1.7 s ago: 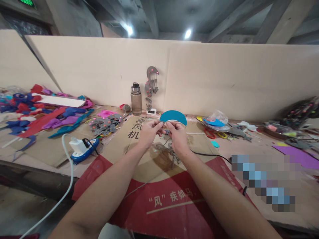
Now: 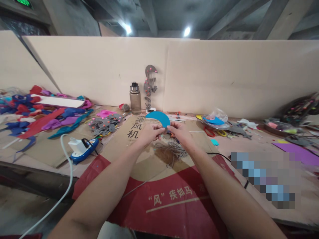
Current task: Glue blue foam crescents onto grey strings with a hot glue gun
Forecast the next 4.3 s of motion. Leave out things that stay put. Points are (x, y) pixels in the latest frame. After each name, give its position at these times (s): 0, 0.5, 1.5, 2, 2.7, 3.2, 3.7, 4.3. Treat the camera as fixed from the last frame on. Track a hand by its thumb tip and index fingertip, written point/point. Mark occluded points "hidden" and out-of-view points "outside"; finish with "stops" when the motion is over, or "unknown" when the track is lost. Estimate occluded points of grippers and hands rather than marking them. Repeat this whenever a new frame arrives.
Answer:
blue foam crescent: (159, 117) (153, 113) (146, 111) (146, 110) (146, 110) (146, 110) (145, 110) (143, 110)
blue hot glue gun: (171, 133) (171, 133) (171, 133) (171, 133) (171, 133) (171, 133) (172, 132) (178, 115)
left hand: (166, 129)/(164, 133) (161, 124)/(160, 126) (154, 120)/(154, 123) (154, 120)/(155, 122) (155, 120)/(155, 123) (155, 120)/(155, 123) (155, 120)/(153, 122) (153, 120)/(152, 121)
right hand: (166, 127)/(167, 127) (164, 128)/(167, 131) (168, 125)/(171, 129) (170, 128)/(173, 128) (168, 127)/(172, 128) (174, 126)/(176, 127) (174, 136)/(175, 135) (174, 126)/(174, 121)

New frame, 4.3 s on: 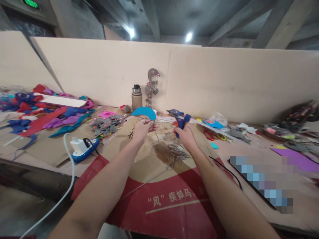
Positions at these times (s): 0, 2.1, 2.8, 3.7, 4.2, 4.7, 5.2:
blue foam crescent: (145, 112) (145, 111) (145, 111) (144, 110) (152, 113) (154, 113) (156, 114)
blue hot glue gun: (180, 118) (168, 122) (168, 122) (170, 122) (170, 132) (167, 135) (167, 135)
left hand: (154, 121)/(153, 123) (155, 121)/(154, 124) (155, 122)/(154, 125) (154, 120)/(153, 123) (160, 124)/(159, 126) (160, 125)/(161, 125) (163, 126)/(162, 128)
right hand: (175, 128)/(174, 124) (167, 129)/(167, 128) (167, 129)/(166, 129) (169, 129)/(169, 127) (171, 135)/(174, 136) (162, 126)/(163, 125) (167, 126)/(168, 129)

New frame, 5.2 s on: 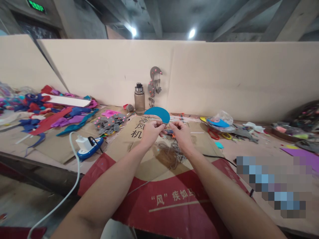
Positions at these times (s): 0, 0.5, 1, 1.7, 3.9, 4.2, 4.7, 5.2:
blue foam crescent: (159, 112) (161, 112) (167, 119) (177, 119) (159, 108) (158, 109) (160, 109) (162, 110)
blue hot glue gun: (170, 133) (170, 133) hidden hidden hidden (184, 114) (173, 118) (171, 120)
left hand: (166, 125)/(165, 127) (168, 126)/(166, 128) (170, 133)/(168, 136) (173, 131)/(171, 131) (153, 118)/(153, 120) (152, 118)/(152, 120) (155, 119)/(154, 121) (157, 120)/(157, 123)
right hand: (170, 124)/(171, 127) (171, 124)/(172, 127) (172, 131)/(168, 125) (171, 127)/(174, 128) unknown

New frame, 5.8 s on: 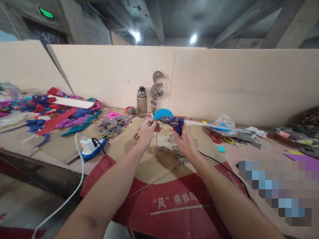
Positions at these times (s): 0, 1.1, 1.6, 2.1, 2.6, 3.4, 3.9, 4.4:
blue foam crescent: (163, 113) (172, 115) (175, 117) (179, 118) (182, 119) (165, 120) (160, 117) (154, 114)
blue hot glue gun: (175, 122) (172, 136) (172, 136) (172, 136) (172, 136) (172, 136) (172, 136) (177, 138)
left hand: (158, 121)/(158, 124) (165, 124)/(164, 125) (167, 125)/(167, 126) (170, 127)/(170, 128) (171, 127)/(171, 132) (173, 132)/(170, 135) (168, 127)/(165, 130) (164, 123)/(163, 126)
right hand: (174, 130)/(175, 121) (171, 132)/(174, 130) (170, 126)/(170, 127) (173, 125)/(173, 127) (173, 126)/(175, 128) (173, 129)/(174, 129) (171, 130)/(173, 134) (180, 133)/(182, 137)

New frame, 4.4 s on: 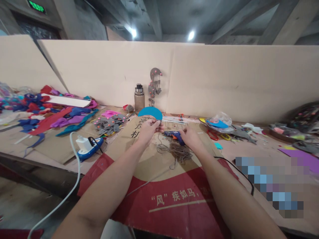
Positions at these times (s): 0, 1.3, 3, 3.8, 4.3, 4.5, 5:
blue foam crescent: (152, 112) (146, 110) (150, 111) (158, 113) (159, 112) (160, 112) (165, 116)
blue hot glue gun: (175, 135) (174, 119) (174, 129) (170, 134) (170, 134) (170, 134) hidden
left hand: (162, 121)/(161, 124) (157, 118)/(156, 122) (160, 120)/(159, 123) (163, 124)/(164, 126) (166, 125)/(166, 128) (168, 125)/(167, 129) (170, 126)/(168, 131)
right hand: (178, 131)/(180, 135) (171, 127)/(172, 120) (173, 134)/(175, 134) (164, 128)/(167, 124) (170, 123)/(171, 126) stops

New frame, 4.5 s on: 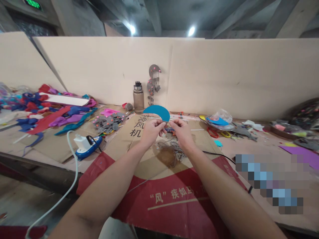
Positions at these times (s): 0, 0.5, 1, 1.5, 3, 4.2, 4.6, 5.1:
blue foam crescent: (159, 110) (164, 114) (174, 119) (176, 116) (159, 107) (162, 110) (160, 109) (156, 105)
blue hot glue gun: (170, 131) hidden hidden hidden hidden (171, 119) (171, 118) (175, 121)
left hand: (167, 123)/(166, 127) (169, 124)/(167, 129) (169, 125)/(171, 130) (169, 125)/(166, 127) (152, 116)/(152, 119) (156, 118)/(156, 122) (155, 117)/(155, 120) (151, 115)/(152, 118)
right hand: (169, 121)/(171, 125) (170, 123)/(171, 123) (172, 127)/(173, 126) (170, 123)/(171, 124) unknown

